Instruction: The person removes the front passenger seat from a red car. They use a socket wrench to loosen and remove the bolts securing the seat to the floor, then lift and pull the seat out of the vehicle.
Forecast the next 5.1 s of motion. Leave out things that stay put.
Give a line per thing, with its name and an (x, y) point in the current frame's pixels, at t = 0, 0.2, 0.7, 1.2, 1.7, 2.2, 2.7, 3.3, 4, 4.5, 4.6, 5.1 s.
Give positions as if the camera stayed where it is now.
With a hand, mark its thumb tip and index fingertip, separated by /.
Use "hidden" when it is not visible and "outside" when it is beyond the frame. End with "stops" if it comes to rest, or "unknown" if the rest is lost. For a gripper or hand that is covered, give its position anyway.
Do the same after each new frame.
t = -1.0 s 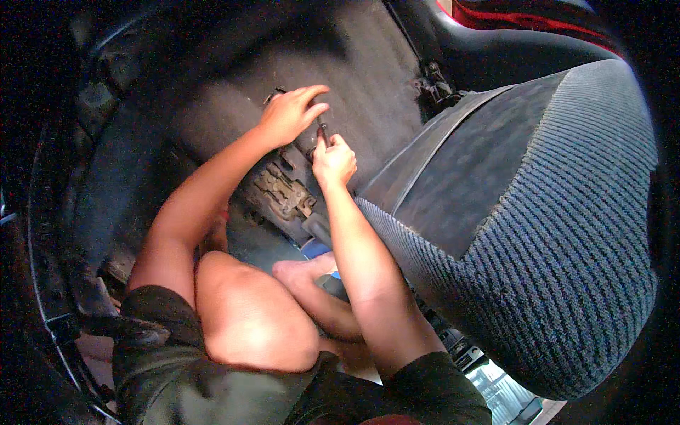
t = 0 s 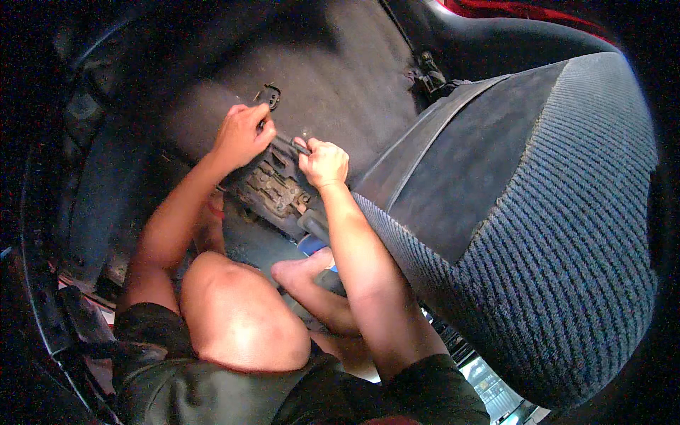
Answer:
metal socket wrench: (289, 141) (330, 122) (343, 123) (283, 148) (353, 133) (292, 134) (326, 122) (318, 125) (362, 130) (344, 125) (332, 125) (306, 124)
left hand: (273, 124)/(266, 121) (335, 90)/(332, 84) (362, 97)/(353, 92) (268, 128)/(257, 128) (378, 109)/(373, 103) (279, 110)/(270, 111) (335, 91)/(332, 86) (318, 94)/(314, 91) (354, 110)/(353, 85) (360, 100)/(363, 99) (339, 96)/(341, 95) (300, 106)/(297, 98)
right hand: (299, 146)/(310, 151) (322, 130)/(326, 140) (329, 127)/(332, 140) (295, 151)/(306, 152) (341, 129)/(336, 144) (297, 146)/(308, 149) (320, 135)/(325, 143) (310, 135)/(315, 144) (347, 132)/(339, 146) (326, 135)/(330, 144) (320, 139)/(325, 145) (311, 139)/(319, 145)

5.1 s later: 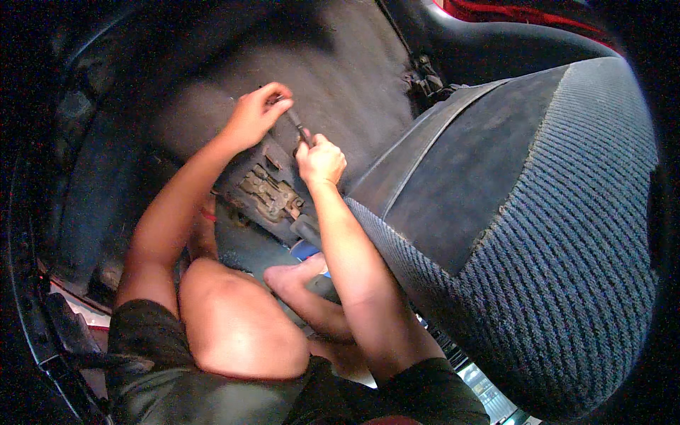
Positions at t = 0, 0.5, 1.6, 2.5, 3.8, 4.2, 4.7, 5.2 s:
metal socket wrench: (299, 124) (332, 125) (328, 126) (315, 129) (349, 130) (287, 137) (284, 124) (320, 119)
left hand: (292, 104)/(289, 97) (344, 99)/(335, 92) (346, 102)/(340, 94) (322, 113)/(324, 87) (261, 112)/(252, 105) (260, 110)/(250, 107) (254, 109)/(243, 109) (253, 107)/(245, 106)
right hand: (303, 140)/(311, 146) (323, 133)/(329, 147) (322, 131)/(326, 145) (311, 136)/(317, 149) (333, 134)/(330, 147) (300, 152)/(306, 152) (300, 146)/(301, 144) (311, 142)/(314, 145)

